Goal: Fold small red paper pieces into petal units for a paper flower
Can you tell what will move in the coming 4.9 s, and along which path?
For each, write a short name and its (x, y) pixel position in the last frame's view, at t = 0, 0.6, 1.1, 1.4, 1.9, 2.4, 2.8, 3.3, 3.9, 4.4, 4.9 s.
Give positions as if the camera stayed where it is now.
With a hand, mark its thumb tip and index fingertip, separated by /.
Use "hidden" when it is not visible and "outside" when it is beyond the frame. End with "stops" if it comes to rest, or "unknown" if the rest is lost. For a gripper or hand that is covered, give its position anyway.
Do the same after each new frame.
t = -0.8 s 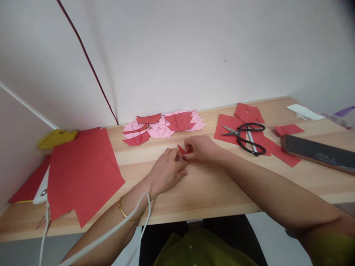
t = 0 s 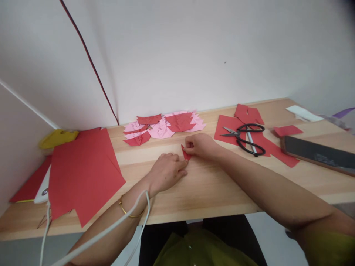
right hand: (186, 149)/(192, 150) (186, 151)/(192, 150) (187, 151)/(192, 150) (191, 155)/(193, 152) (193, 155)/(193, 153) (192, 156)/(193, 152) (189, 156)/(192, 152) (187, 153)/(191, 150) (186, 147)/(190, 147) (182, 146)/(190, 147) (193, 156)/(191, 153)

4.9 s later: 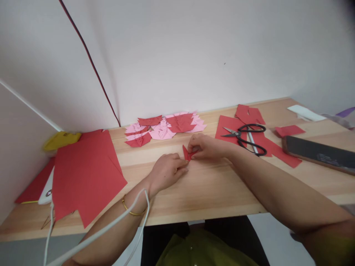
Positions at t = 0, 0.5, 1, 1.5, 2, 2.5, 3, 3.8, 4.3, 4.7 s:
small folded red paper piece: (187, 154) (182, 152) (179, 150) (179, 150) (178, 147) (179, 147) (177, 145) (176, 146) (176, 149) (174, 152)
left hand: (187, 169)/(188, 167) (181, 159)/(183, 159) (182, 156)/(181, 155) (180, 156)/(180, 156) (181, 156)/(180, 159) (180, 157)/(179, 162) (180, 152)/(178, 155) (181, 152)/(179, 152) (178, 151)/(176, 153) (176, 150)/(174, 151)
right hand: (193, 157)/(192, 154) (188, 157)/(189, 156) (184, 154)/(183, 154) (182, 154)/(182, 155) (180, 151)/(181, 151) (180, 152)/(181, 154) (182, 148)/(181, 147) (181, 150)/(181, 150) stops

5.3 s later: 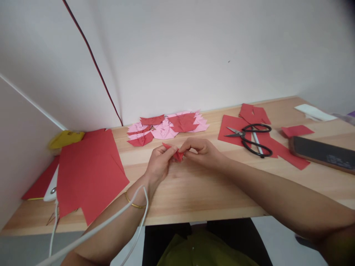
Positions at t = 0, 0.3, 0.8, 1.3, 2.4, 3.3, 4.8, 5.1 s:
right hand: (186, 153)/(181, 156) (187, 147)/(182, 148) (184, 154)/(189, 159) (184, 152)/(185, 156) (186, 156)/(188, 157) (184, 155)/(187, 157) (186, 155)/(182, 152) (186, 156)/(182, 154)

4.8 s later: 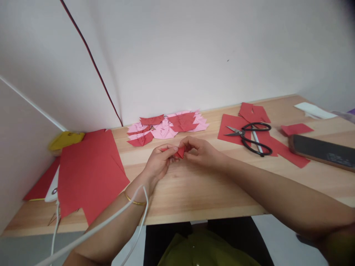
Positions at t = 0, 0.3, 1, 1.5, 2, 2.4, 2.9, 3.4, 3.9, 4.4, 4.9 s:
left hand: (179, 148)/(178, 151) (180, 149)/(179, 151) (179, 151)/(179, 150) (179, 154)/(181, 154) (181, 152)/(182, 154) (180, 151)/(180, 152) (180, 151)/(180, 152) (180, 152)/(182, 153) (180, 153)/(180, 156) (180, 149)/(177, 141) (181, 151)/(180, 150)
right hand: (186, 154)/(181, 151) (186, 155)/(182, 154) (185, 152)/(184, 152) (185, 150)/(185, 152) (184, 150)/(185, 151) (183, 150)/(183, 149) (184, 150)/(183, 151) (184, 151)/(184, 152) (183, 153)/(184, 156) (184, 145)/(187, 148) (182, 151)/(185, 149)

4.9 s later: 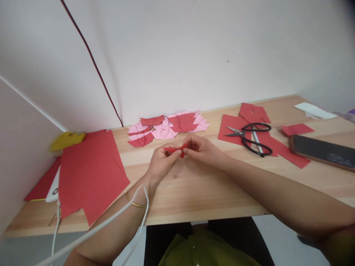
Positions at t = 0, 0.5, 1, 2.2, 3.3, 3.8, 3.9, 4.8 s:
right hand: (183, 151)/(185, 149) (184, 153)/(184, 153) (187, 153)/(183, 153) (185, 152)/(186, 157) (187, 152)/(186, 153) (187, 152)/(187, 154) (187, 152)/(187, 153) (187, 156)/(187, 156)

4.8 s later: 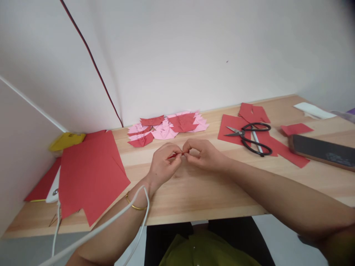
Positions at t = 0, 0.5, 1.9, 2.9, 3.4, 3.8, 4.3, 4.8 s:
small folded red paper piece: (179, 154) (179, 155) (179, 154) (179, 147) (183, 147) stops

